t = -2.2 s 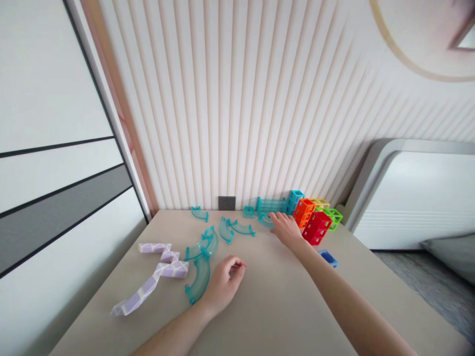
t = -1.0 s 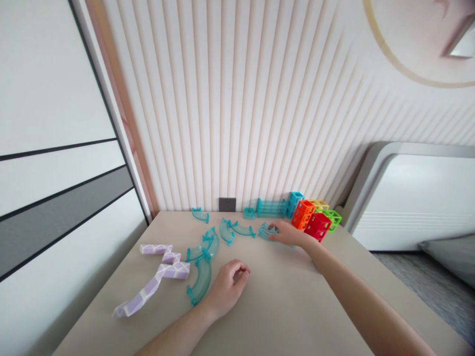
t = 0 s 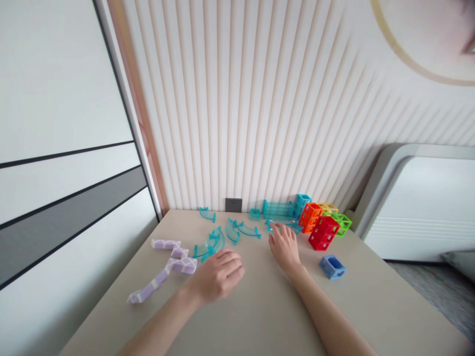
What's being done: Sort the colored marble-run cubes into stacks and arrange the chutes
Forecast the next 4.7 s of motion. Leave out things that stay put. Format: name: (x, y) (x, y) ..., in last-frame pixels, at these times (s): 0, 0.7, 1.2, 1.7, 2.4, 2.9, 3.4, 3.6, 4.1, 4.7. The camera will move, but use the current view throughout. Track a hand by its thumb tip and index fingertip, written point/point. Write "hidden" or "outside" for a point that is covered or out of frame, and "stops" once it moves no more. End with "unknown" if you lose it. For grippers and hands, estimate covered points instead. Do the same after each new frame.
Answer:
purple and white snake puzzle: (171, 263) (158, 257) stops
curved teal chute: (249, 231) (249, 231) (249, 231) (253, 238) (255, 234) (252, 236) (250, 241) (249, 243) (254, 239) (265, 232)
curved teal chute: (232, 233) (232, 233) (232, 233) (232, 233) (244, 242) (247, 245) (242, 242) (242, 242) (245, 235) (242, 236)
left hand: (235, 274)/(246, 277) (220, 259)/(226, 255) (218, 260)/(222, 254) (217, 259)/(221, 254) (246, 252)/(247, 234) (248, 252)/(248, 239) (243, 246)/(239, 245) (241, 245)/(237, 246) (241, 244)/(234, 250) (239, 240)/(228, 229)
right hand: (273, 235)/(269, 225) (263, 248)/(256, 236) (256, 253)/(249, 237) (262, 248)/(259, 250) (267, 240)/(264, 241) (263, 245)/(260, 242) (258, 255)/(257, 255) (256, 258)/(254, 257) (259, 248)/(260, 240) (268, 238)/(272, 225)

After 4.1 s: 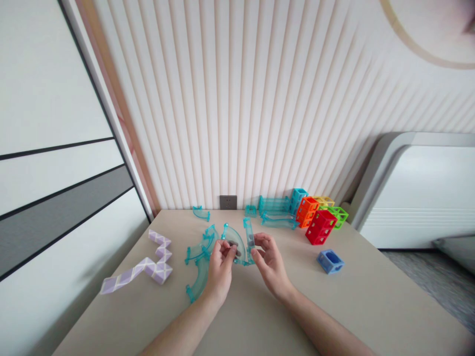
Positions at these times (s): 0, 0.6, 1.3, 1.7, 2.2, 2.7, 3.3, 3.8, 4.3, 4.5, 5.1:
curved teal chute: (249, 238) (260, 230) (269, 227) (263, 233) (253, 243) (250, 247) (248, 248) (239, 237) (242, 235) stops
curved teal chute: (236, 238) (232, 240) (236, 246) (244, 257) (242, 258) (245, 256) (244, 255) (237, 243) (240, 240) stops
left hand: (236, 244)/(229, 250) (233, 241)/(221, 228) (231, 240)/(227, 235) (236, 245)/(238, 236) (237, 244)/(229, 231) (243, 251)/(235, 232) (246, 253)/(238, 235) (234, 242)/(223, 233) (239, 246)/(228, 238) stops
right hand: (254, 248)/(256, 238) (264, 236)/(268, 222) (273, 232)/(267, 230) (271, 236)/(266, 224) (252, 244)/(249, 235) (248, 251)/(244, 240) (249, 251)/(243, 242) (245, 255)/(250, 230) (253, 245)/(259, 225) stops

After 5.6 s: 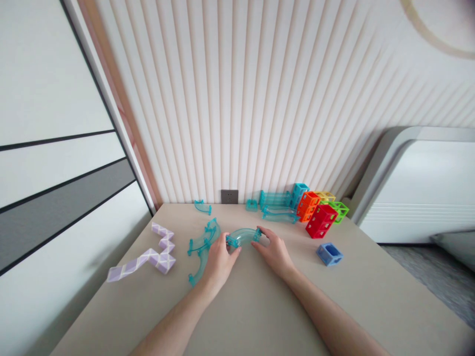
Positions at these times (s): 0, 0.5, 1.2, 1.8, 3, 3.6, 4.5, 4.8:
curved teal chute: (244, 234) (245, 237) (245, 237) (245, 237) (245, 239) (245, 242) (249, 242) (253, 244)
curved teal chute: (244, 238) (245, 241) (245, 241) (245, 241) (245, 243) (245, 245) (249, 246) (253, 248)
curved teal chute: (202, 208) (202, 208) (202, 208) (202, 208) (202, 208) (202, 208) (236, 201) (259, 227)
right hand: (255, 241)/(255, 227) (256, 245)/(256, 232) (256, 246)/(256, 233) (255, 246)/(257, 238) (253, 241)/(261, 224) (216, 206)/(214, 205) (250, 204)/(244, 206) (277, 221)/(268, 224)

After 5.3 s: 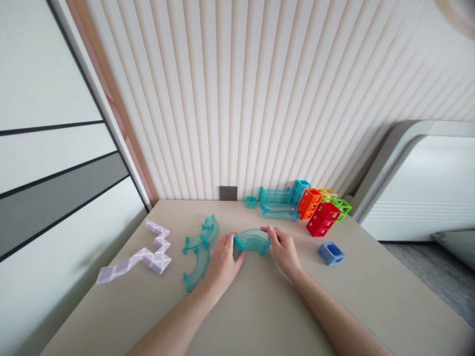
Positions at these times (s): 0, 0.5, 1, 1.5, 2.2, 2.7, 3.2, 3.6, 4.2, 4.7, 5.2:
curved teal chute: (252, 243) (251, 242) (252, 241) (253, 240) (252, 241) (253, 240) (253, 240) (253, 240) (255, 241) (272, 232) (283, 224)
curved teal chute: (252, 246) (251, 246) (252, 245) (253, 244) (252, 245) (253, 243) (253, 244) (253, 244) (255, 245) (272, 236) (282, 228)
curved teal chute: (253, 235) (251, 237) (252, 236) (253, 235) (252, 236) (253, 236) (253, 235) (253, 235) (255, 236) (272, 227) (283, 220)
left hand: (239, 250)/(238, 236) (243, 245)/(238, 238) (242, 246)/(238, 240) (243, 246)/(236, 232) (239, 252)/(235, 231) (238, 250)/(235, 230) (239, 250)/(235, 230) (241, 248)/(236, 238) (242, 250)/(237, 242) (258, 240)/(253, 233) (270, 233)/(264, 227)
right hand: (268, 226)/(259, 230) (267, 227)/(259, 231) (261, 249)/(261, 229) (263, 245)/(264, 227) (261, 248)/(265, 235) (261, 249)/(265, 237) (262, 249)/(265, 236) (263, 248)/(266, 233) (266, 251)/(270, 233) (280, 241)/(282, 233) (289, 232)/(292, 221)

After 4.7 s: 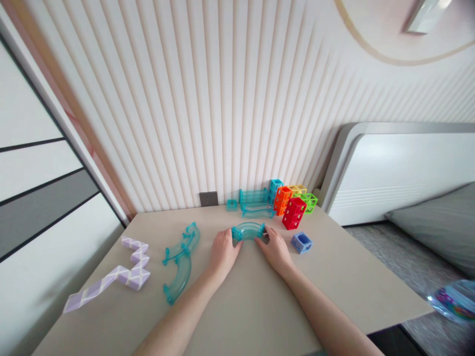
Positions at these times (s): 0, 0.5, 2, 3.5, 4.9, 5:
curved teal chute: (249, 230) (258, 222) stops
curved teal chute: (249, 234) (258, 226) stops
curved teal chute: (249, 226) (259, 218) stops
curved teal chute: (182, 277) (182, 277) (182, 277) hidden (227, 251) (225, 251)
curved teal chute: (178, 255) (178, 255) (178, 255) hidden (190, 241) (194, 244)
curved teal chute: (193, 237) (193, 237) (193, 237) hidden (196, 230) (198, 227)
left hand: (238, 240)/(233, 234) (249, 232)/(244, 227) (250, 232)/(244, 227) (194, 242)/(205, 238) (187, 244)/(190, 229) (188, 242)/(185, 231)
right hand: (258, 238)/(259, 231) (266, 229)/(268, 218) (265, 230)/(267, 223) (252, 247)/(245, 237) (224, 253)/(217, 246) (223, 254)/(215, 245)

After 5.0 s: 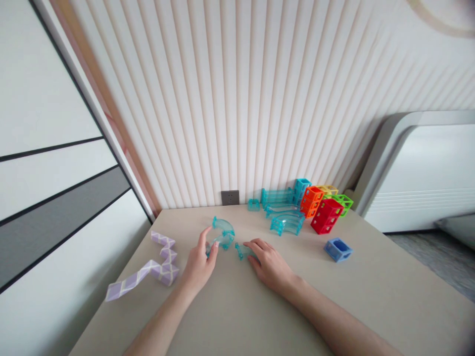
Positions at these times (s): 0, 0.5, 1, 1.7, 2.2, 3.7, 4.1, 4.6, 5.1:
curved teal chute: (252, 252) (251, 252) (250, 257) (249, 259) (236, 240) (227, 227) (244, 247) stops
curved teal chute: (221, 243) (226, 249) (232, 252) (237, 255) (234, 245) (227, 233) (244, 251) stops
curved teal chute: (224, 225) (228, 220) (228, 220) (228, 220) (228, 220) (247, 209) (256, 229) (246, 241) (243, 241)
left hand: (216, 241)/(212, 229) (226, 244)/(227, 241) (234, 253)/(235, 241) (242, 267)/(236, 246) (229, 247)/(220, 236) (220, 242)/(212, 236) (237, 254)/(230, 251) (236, 256)/(231, 250) (234, 258)/(228, 243)
right hand: (251, 256)/(242, 246) (250, 253)/(242, 242) (248, 260)/(240, 248) (246, 262)/(237, 251) (246, 255)/(249, 232) (255, 217)/(254, 209) (268, 241)/(267, 231) (258, 252)/(254, 242) (255, 256)/(253, 237)

